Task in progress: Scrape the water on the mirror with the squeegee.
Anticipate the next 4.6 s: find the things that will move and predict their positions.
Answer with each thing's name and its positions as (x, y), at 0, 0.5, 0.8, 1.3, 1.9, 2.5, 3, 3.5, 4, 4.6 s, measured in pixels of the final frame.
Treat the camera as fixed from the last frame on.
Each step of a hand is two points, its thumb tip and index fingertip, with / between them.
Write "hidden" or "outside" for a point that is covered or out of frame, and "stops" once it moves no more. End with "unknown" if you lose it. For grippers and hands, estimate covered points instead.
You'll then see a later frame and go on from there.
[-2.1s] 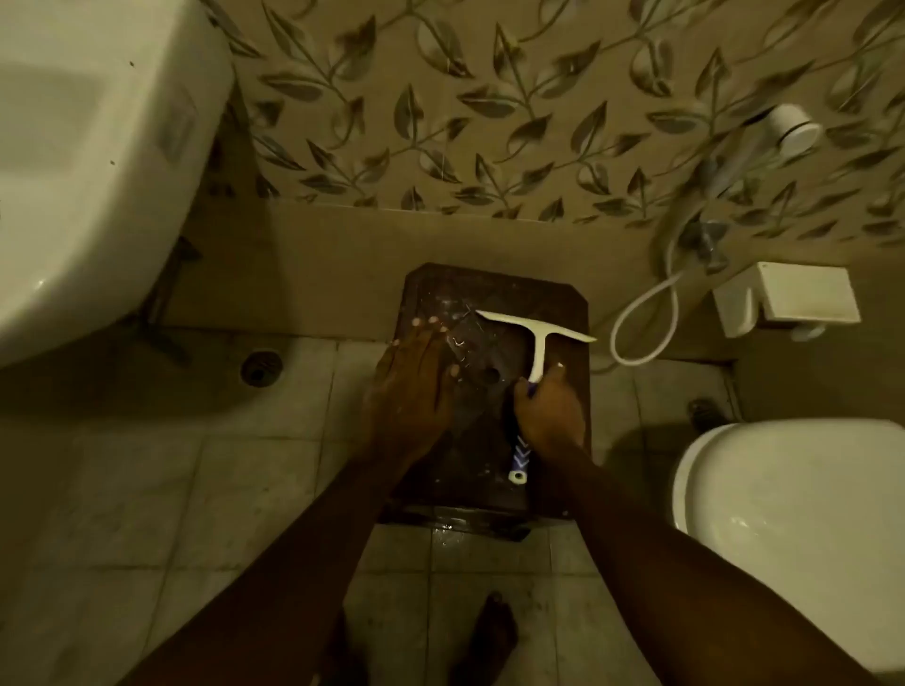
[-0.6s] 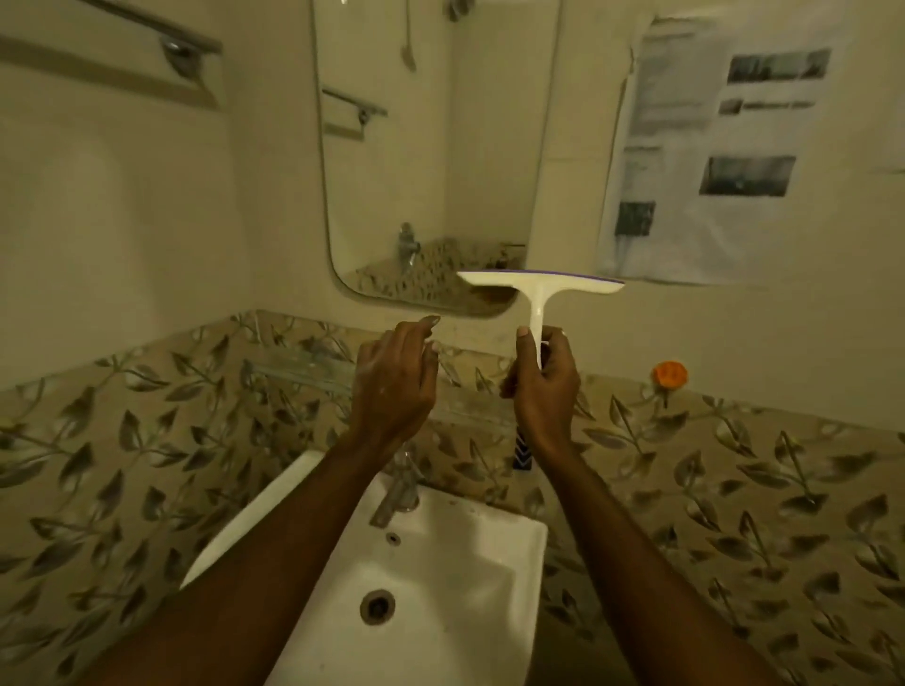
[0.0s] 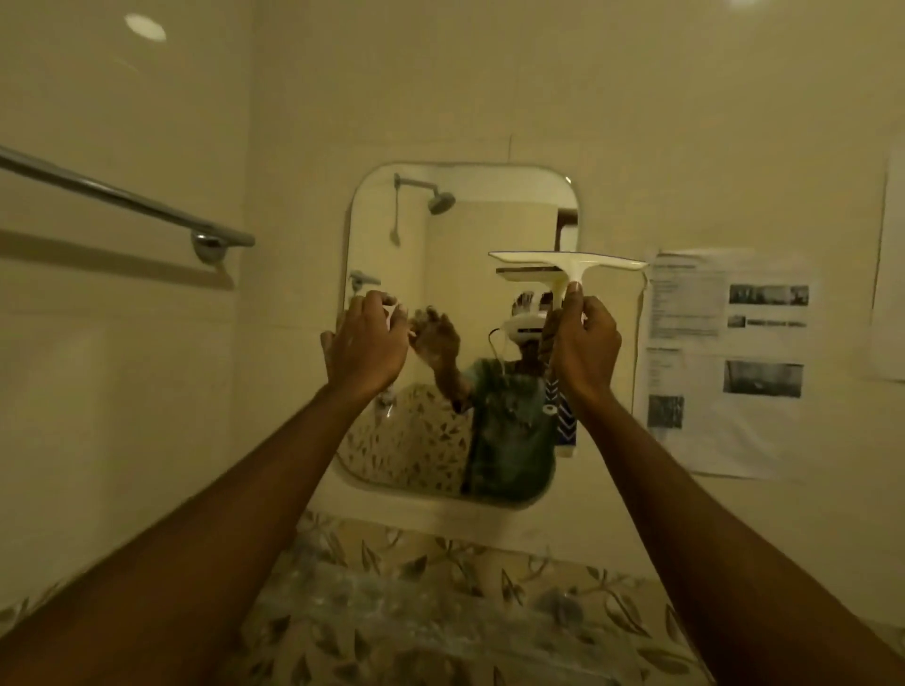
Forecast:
white squeegee with blue patterned handle: (571, 307) (559, 236) (559, 218) (547, 216) (546, 231) (534, 271) (534, 303) (545, 293) (560, 251) (562, 262)
left hand: (398, 304)/(392, 303) (362, 260)/(353, 251) (365, 267)/(349, 266) (356, 268)/(347, 269) (355, 269)/(349, 270) (355, 266)/(354, 273) (353, 266)/(351, 275) (354, 268)/(352, 278) (354, 267)/(353, 278) (345, 284)/(347, 307)
right hand: (577, 286)/(555, 304) (562, 208)/(552, 231) (560, 189)/(552, 213) (549, 187)/(539, 214) (545, 199)/(535, 227) (531, 246)/(520, 280) (527, 283)/(519, 318) (540, 276)/(530, 296) (552, 217)/(544, 259) (553, 225)/(545, 265)

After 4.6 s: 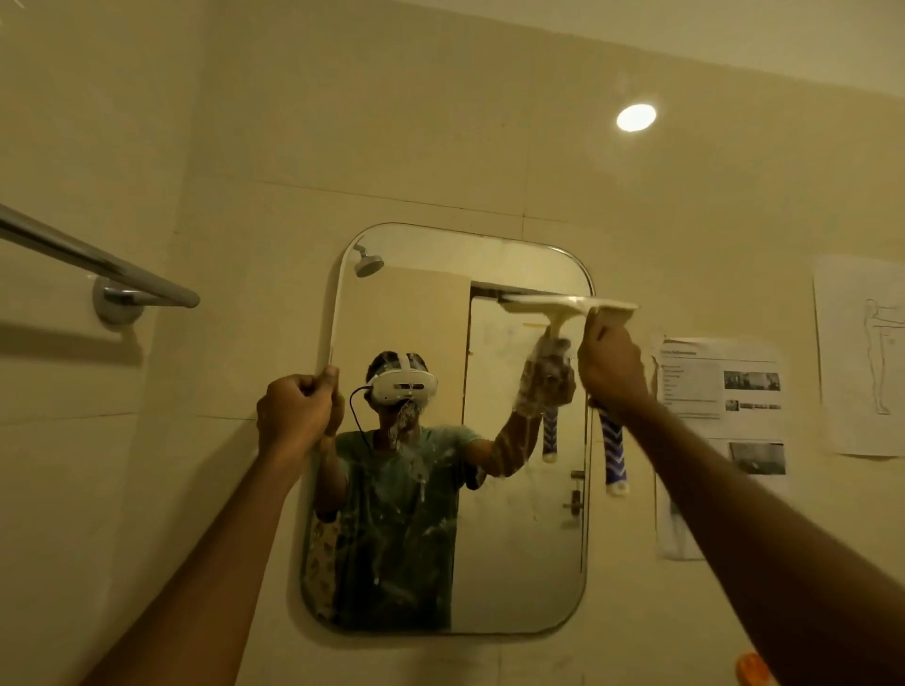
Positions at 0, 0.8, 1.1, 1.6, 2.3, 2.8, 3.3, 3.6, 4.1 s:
white squeegee with blue patterned handle: (601, 347) (578, 476) (587, 434) (588, 479) (590, 498) (590, 565) (595, 630) (594, 603) (597, 598)
left hand: (334, 361)/(334, 391) (330, 396)/(329, 413) (329, 403)/(333, 424) (325, 428)/(325, 451) (322, 456)/(321, 476) (321, 487)/(309, 493) stops
right hand: (593, 308)/(578, 349) (574, 448)/(550, 482) (583, 401)/(561, 439) (584, 445)/(563, 480) (586, 462)/(566, 507) (584, 525)/(563, 569) (588, 590)/(570, 643) (590, 567)/(571, 615) (592, 558)/(576, 610)

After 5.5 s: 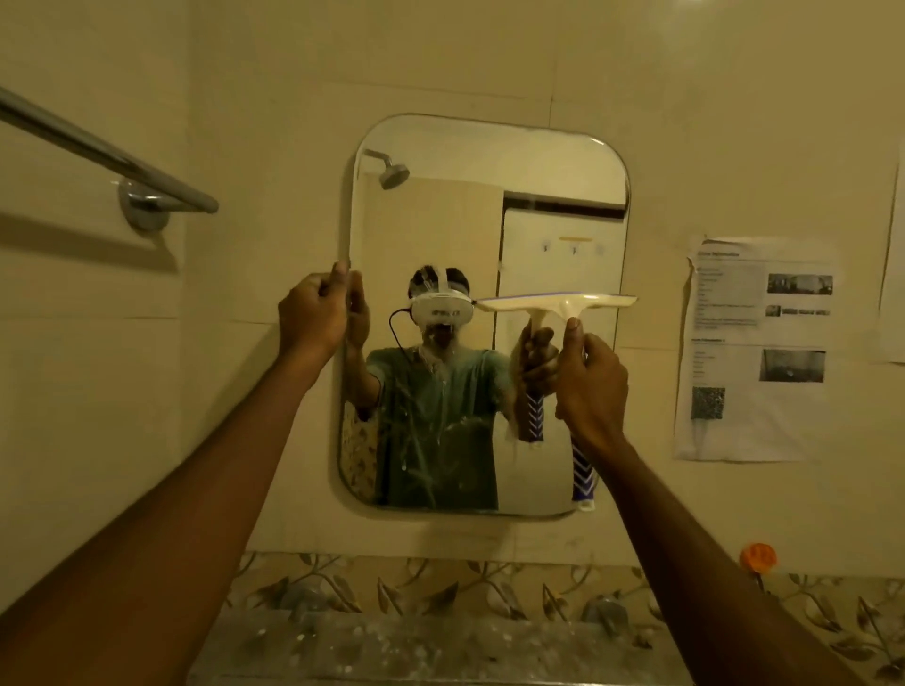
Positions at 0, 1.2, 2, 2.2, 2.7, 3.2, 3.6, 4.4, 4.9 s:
white squeegee with blue patterned handle: (574, 351) (555, 248) (574, 221) (585, 183) (576, 208) (569, 233) (547, 317) (552, 321) (544, 393)
left hand: (341, 257)/(347, 285) (359, 252)/(351, 265) (357, 252)/(352, 264) (358, 253)/(353, 265) (357, 252)/(354, 268) (356, 251)/(353, 266) (354, 252)/(352, 268) (353, 262)/(354, 286) (351, 263)/(354, 287)
right hand: (572, 321)/(554, 350) (556, 204)/(533, 251) (569, 171)/(553, 217) (581, 127)/(565, 175) (573, 153)/(556, 204) (565, 183)/(551, 234) (545, 281)/(521, 322) (549, 278)/(530, 323) (544, 355)/(521, 394)

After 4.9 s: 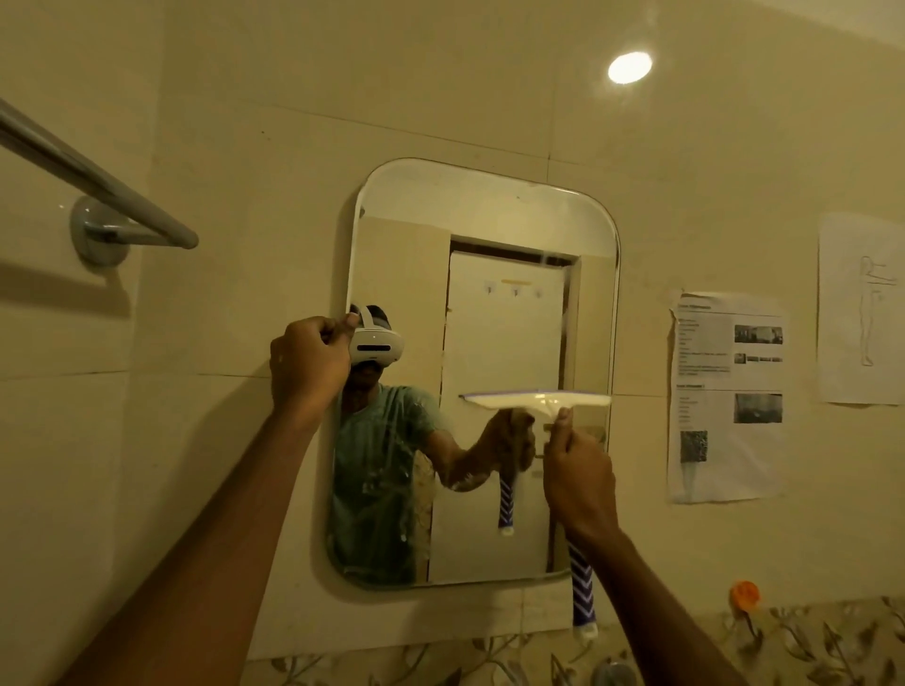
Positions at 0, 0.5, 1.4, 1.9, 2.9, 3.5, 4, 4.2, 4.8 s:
white squeegee with blue patterned handle: (564, 447) (559, 486) (560, 500) (559, 534) (557, 676) (535, 527) (509, 322) (519, 265) (501, 248)
left hand: (350, 308)/(348, 333) (349, 354)/(345, 382) (350, 383)/(343, 413) (346, 428)/(337, 447) (345, 447)/(340, 475) (335, 393)/(326, 435) (359, 258)/(358, 267) (358, 269)/(348, 273) (355, 266)/(347, 272)
right hand: (562, 408)/(538, 449) (560, 451)/(536, 492) (558, 458)/(534, 497) (558, 485)/(533, 527) (551, 620)/outside (538, 482)/(517, 527) (508, 271)/(492, 297) (523, 213)/(509, 245) (499, 193)/(489, 229)

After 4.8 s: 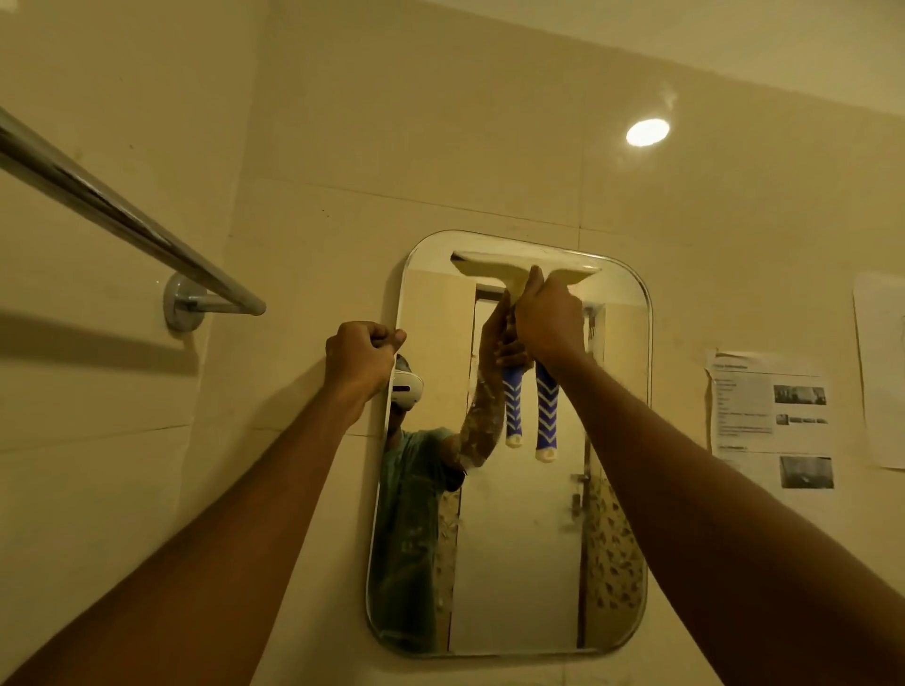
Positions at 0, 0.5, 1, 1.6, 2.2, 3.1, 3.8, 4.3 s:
white squeegee with blue patterned handle: (537, 311) (538, 336) (534, 416) (522, 488) (522, 549) (516, 632) outside (536, 511)
left hand: (401, 329)/(392, 333) (398, 327)/(387, 332) (399, 330)/(392, 342) (394, 390)/(388, 402) (386, 438)/(383, 447) (375, 505)/(374, 527) (384, 499)/(374, 528) (400, 321)/(401, 356)
right hand: (535, 263)/(525, 293) (532, 288)/(520, 326) (525, 370)/(510, 405) (518, 443)/(499, 471) (519, 505)/(498, 530) (508, 585)/(487, 622) outside (530, 466)/(521, 481)

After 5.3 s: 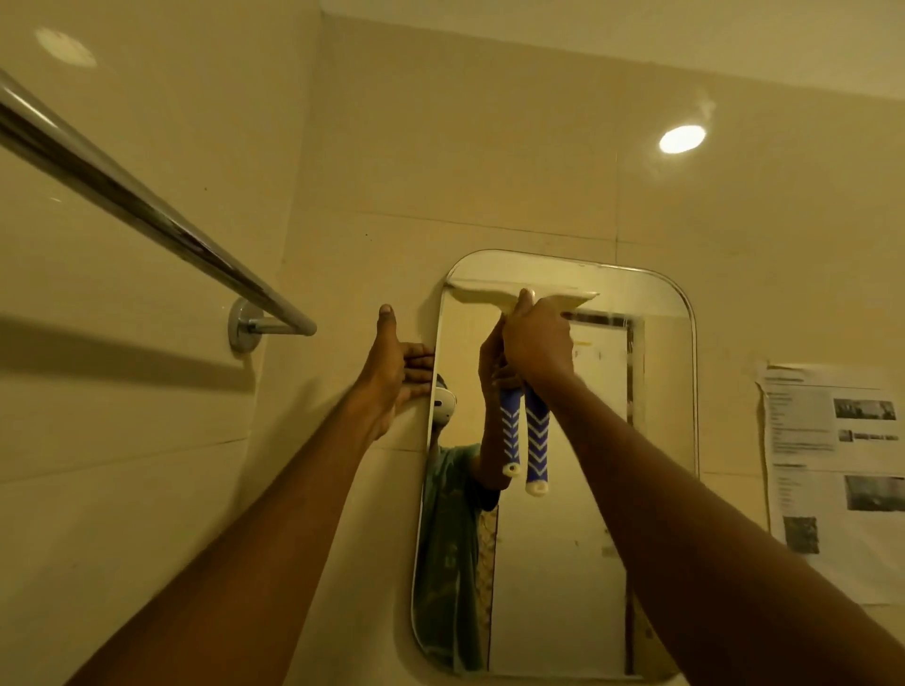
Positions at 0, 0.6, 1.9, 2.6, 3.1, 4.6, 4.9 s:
white squeegee with blue patterned handle: (527, 339) (522, 413) (496, 613) (505, 681) (502, 615) outside outside
left hand: (389, 311)/(443, 355) (383, 310)/(438, 356) (427, 418)/(426, 421) (425, 467)/(422, 471) (425, 472)/(421, 478) (418, 535)/(417, 543) (416, 533)/(417, 538)
right hand: (524, 287)/(518, 315) (514, 370)/(510, 396) (482, 574)/(471, 590) (490, 632)/(476, 653) (490, 564)/(477, 586) (450, 682)/outside outside

